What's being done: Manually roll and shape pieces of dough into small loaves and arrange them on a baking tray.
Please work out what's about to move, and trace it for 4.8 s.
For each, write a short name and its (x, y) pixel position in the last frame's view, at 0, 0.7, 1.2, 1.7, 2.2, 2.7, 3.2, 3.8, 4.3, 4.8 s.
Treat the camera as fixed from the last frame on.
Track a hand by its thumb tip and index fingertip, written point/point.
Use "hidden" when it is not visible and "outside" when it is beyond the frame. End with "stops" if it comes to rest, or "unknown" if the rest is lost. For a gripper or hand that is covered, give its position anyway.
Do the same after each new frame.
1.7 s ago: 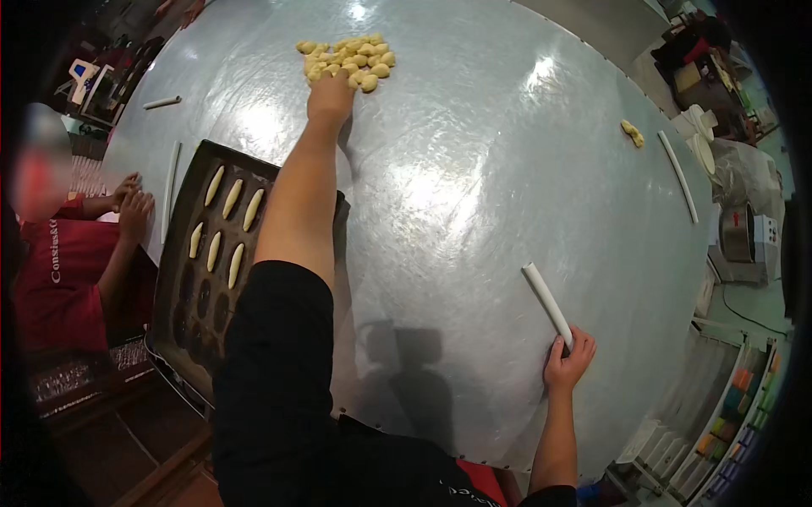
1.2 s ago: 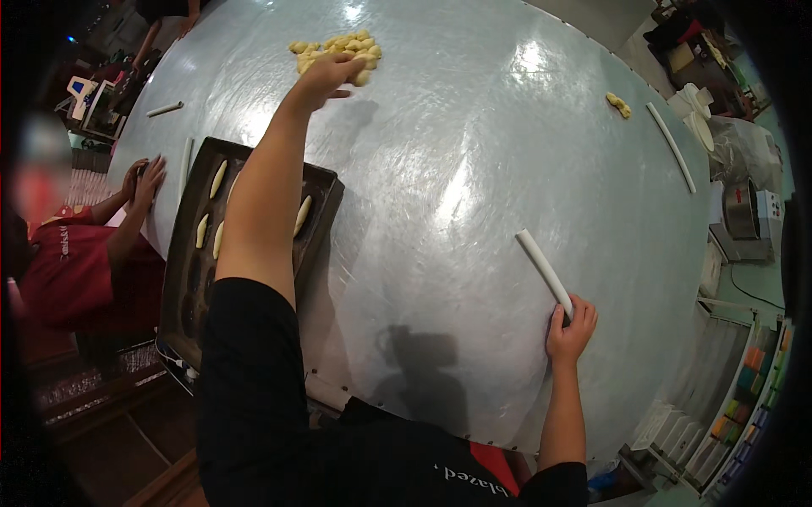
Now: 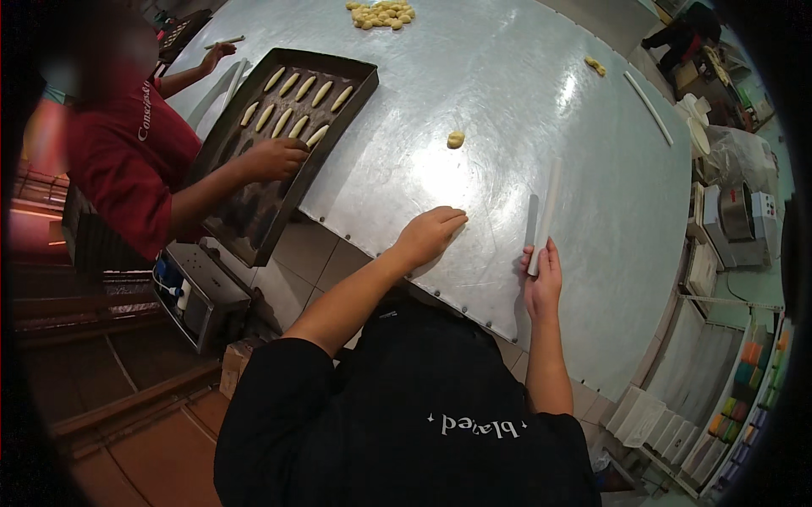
white rolling pin: (547, 217) (464, 215) (439, 209) (474, 220) (540, 216) stops
small piece of yellow dough: hidden (447, 221) (443, 227) (448, 221) (447, 224) (439, 243) (439, 241) (440, 238) (562, 239) (604, 221)
small piece of yellow dough: (455, 139) (455, 139) (455, 139) (455, 139) (455, 139) (455, 139) (455, 139) (461, 138) (448, 186) (440, 178)
left hand: (449, 236)/(462, 221) (434, 241)/(443, 224) (445, 210)/(446, 181) (432, 251)/(436, 221) (440, 224)/(444, 218) (421, 283)/(425, 244) (471, 273)/(460, 229) (464, 154)/(466, 135) (444, 194)/(450, 185) (436, 183)/(439, 173)
right hand: (541, 251)/(541, 237) (479, 256)/(491, 237) (453, 220)/(474, 192) (491, 267)/(501, 247) (459, 230)/(460, 221) (439, 285)/(453, 252) (502, 284)/(514, 259) (445, 253)/(449, 229) (560, 247)/(568, 245) (605, 221)/(612, 223)

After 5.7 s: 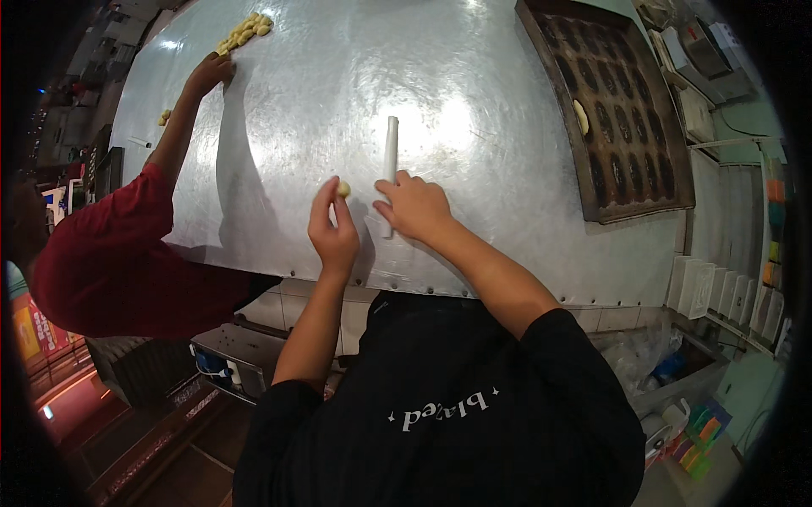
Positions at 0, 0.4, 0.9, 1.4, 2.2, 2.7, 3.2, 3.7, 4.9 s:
white rolling pin: (390, 175) (372, 234) (341, 202) (373, 209) (371, 212) (371, 212) (371, 212) (371, 212) (479, 163)
small piece of yellow dough: (343, 189) (383, 219) (387, 214) (384, 211) (387, 219) (391, 218) (396, 216) (537, 157) (596, 173)
left hand: (350, 202)/(339, 180) (366, 238)/(370, 211) (380, 166)/(364, 136) (369, 225)/(361, 193) (377, 251)/(376, 211) (421, 247)/(409, 201) (430, 124)/(420, 98) (478, 94)/(466, 62) (431, 47)/(436, 34)
right hand: (380, 202)/(378, 185) (424, 243)/(415, 218) (394, 174)/(425, 135) (440, 229)/(445, 204) (385, 243)/(404, 208) (469, 209)/(480, 182) (426, 221)/(430, 199) (540, 186)/(550, 183) (476, 197)/(476, 171)

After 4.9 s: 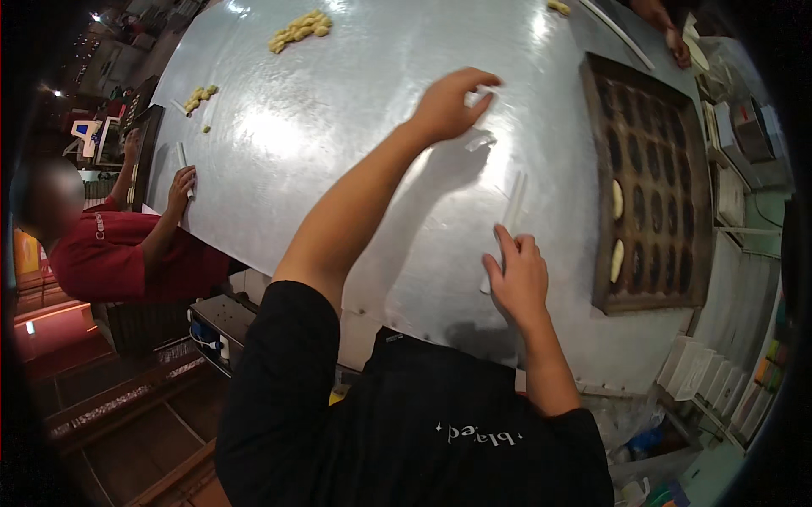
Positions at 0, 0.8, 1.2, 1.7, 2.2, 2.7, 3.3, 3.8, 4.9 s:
white rolling pin: (506, 232) (495, 226) (488, 219) (422, 241) (427, 247) (527, 228) stops
small piece of yellow dough: hidden hidden hidden (440, 224) (447, 220) (448, 223) (632, 254) stops
left hand: (487, 96)/(495, 84) (331, 50)/(329, 54) (435, 270)/(443, 237) (415, 245)/(416, 206) (415, 257)/(414, 220) (432, 210)/(434, 202) (400, 287)/(403, 249) (439, 278)/(429, 231) (632, 216)/(647, 204)
right hand: (495, 258)/(502, 231) (485, 270)/(486, 252) (497, 255)/(509, 231) (435, 252)/(444, 227) (437, 261)/(455, 229) (445, 215)/(447, 205) (422, 294)/(440, 262) (512, 262)/(529, 235) (631, 285)/(639, 280)

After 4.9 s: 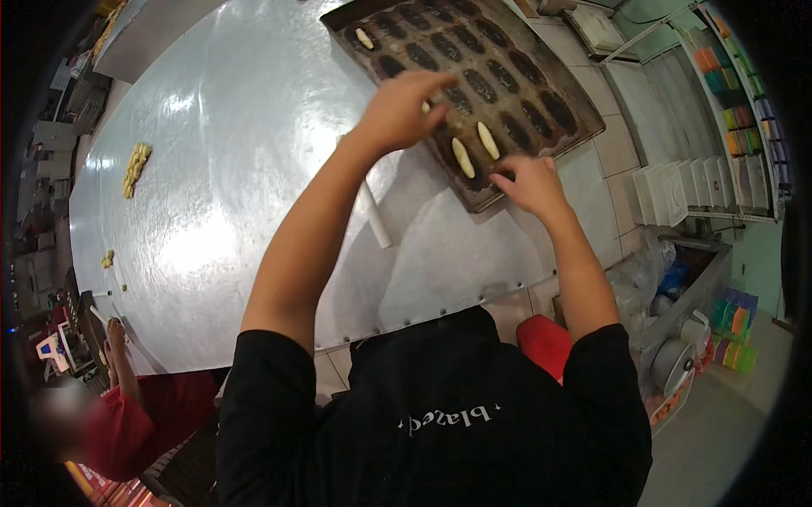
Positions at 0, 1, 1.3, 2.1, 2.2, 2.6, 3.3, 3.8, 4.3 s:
white rolling pin: (367, 196) (367, 196) (367, 196) (367, 196) (363, 176) (298, 237) (305, 249) (302, 248) (295, 231)
clump of yellow dough balls: hidden hidden hidden hidden hidden hidden (142, 173) (145, 177) (191, 236)
left hand: (442, 109)/(450, 86) (438, 148)/(453, 147) (456, 131)/(469, 125) (312, 115)/(311, 96) (237, 145)/(231, 132) (157, 203)/(148, 202) (145, 177)/(139, 167) (145, 182)/(140, 178) (190, 241)/(177, 219)
right hand: (504, 165)/(510, 155) (456, 176)/(466, 165) (483, 161)/(494, 150) (389, 233)/(387, 192) (383, 229)/(379, 190) (335, 246)/(328, 225) (335, 257)/(330, 238) (332, 256)/(326, 239) (323, 242)/(317, 224)

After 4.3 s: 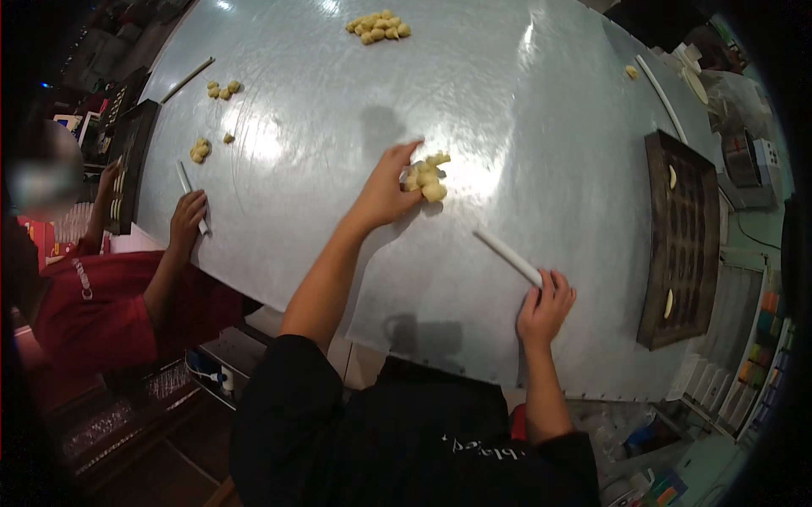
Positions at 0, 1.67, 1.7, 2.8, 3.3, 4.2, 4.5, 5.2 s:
white rolling pin: (511, 257) (536, 318) (524, 332) (614, 304) stops
clump of yellow dough balls: (428, 177) (438, 202) stops
small piece of yellow dough: hidden (513, 304) (513, 304) (511, 306) (509, 313) (510, 314) (508, 303) (668, 259)
left hand: (426, 184)/(422, 143) (499, 326)/(515, 303) (494, 328)/(509, 307) (512, 281)/(514, 271) (491, 332)/(502, 294) (551, 267)/(542, 226) (555, 224)/(549, 192) (661, 242)/(671, 236)
right hand: (534, 289)/(541, 271) (553, 332)/(557, 315) (541, 335)/(545, 316) (529, 289)/(530, 277) (496, 321)/(521, 293) (561, 318)/(580, 296) (507, 315)/(513, 298) (669, 270)/(672, 262)

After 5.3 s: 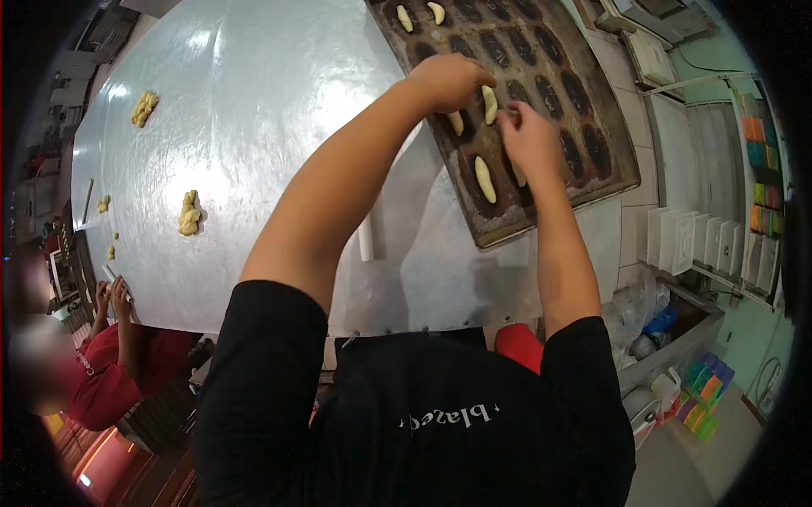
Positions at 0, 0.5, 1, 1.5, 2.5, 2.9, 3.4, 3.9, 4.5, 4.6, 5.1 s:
white rolling pin: (364, 219) (364, 219) (346, 184) (196, 194) (203, 208) (201, 239) (254, 216) (304, 219) (301, 234) (300, 237) (296, 239)
clump of yellow dough balls: (189, 213) (189, 213) (188, 214) (197, 206) (198, 227) (205, 233) (200, 229) (182, 245) stops
small piece of yellow dough: hidden hidden hidden hidden hidden hidden (276, 232) (281, 240) (286, 249) (290, 251) (276, 262)
left hand: (471, 92)/(493, 81) (472, 91)/(488, 88) (209, 207)/(192, 202) (207, 220)/(199, 212) (196, 228)/(198, 215) (193, 227)/(199, 217) (183, 233)/(186, 221) (305, 253)/(298, 234) (284, 255)/(284, 243) (293, 263)/(290, 247) (291, 278)/(267, 253)
right hand: (504, 116)/(513, 107) (494, 120)/(504, 106) (369, 222)/(362, 199) (210, 215)/(217, 192) (228, 223)/(233, 211) (220, 255)/(219, 229) (273, 239)/(281, 227) (316, 242)/(326, 225) (328, 256)/(334, 234) (326, 258)/(332, 237) (329, 251)/(331, 230)

